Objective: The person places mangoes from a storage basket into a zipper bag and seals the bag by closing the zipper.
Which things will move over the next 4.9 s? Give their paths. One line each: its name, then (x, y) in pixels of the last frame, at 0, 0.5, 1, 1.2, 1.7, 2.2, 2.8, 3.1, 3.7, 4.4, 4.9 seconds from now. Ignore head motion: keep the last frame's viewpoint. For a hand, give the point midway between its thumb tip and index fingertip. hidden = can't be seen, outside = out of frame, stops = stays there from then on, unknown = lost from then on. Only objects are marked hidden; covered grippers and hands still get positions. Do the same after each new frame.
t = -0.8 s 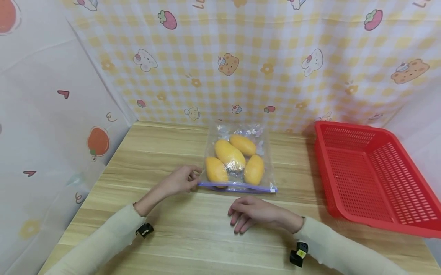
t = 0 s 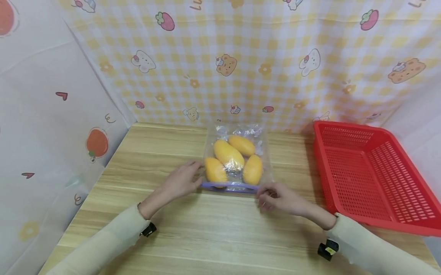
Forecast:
left hand: (201, 173) (211, 174) (234, 181) (246, 186) (265, 193) (267, 191) (260, 194) (255, 193) (256, 193) (245, 192) (241, 191)
right hand: (257, 200) (273, 194) (274, 192) (272, 192) (273, 192) (272, 192) (270, 195) (272, 196) (265, 194) (271, 192) (272, 191)

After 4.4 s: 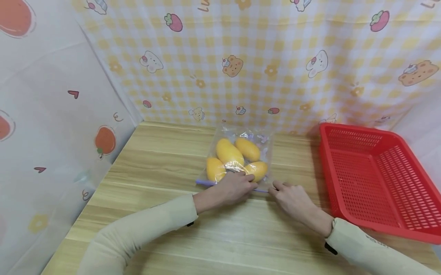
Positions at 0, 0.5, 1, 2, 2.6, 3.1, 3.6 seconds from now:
left hand: (249, 192) (245, 192) (243, 190) (236, 189) (231, 189) (228, 188) unknown

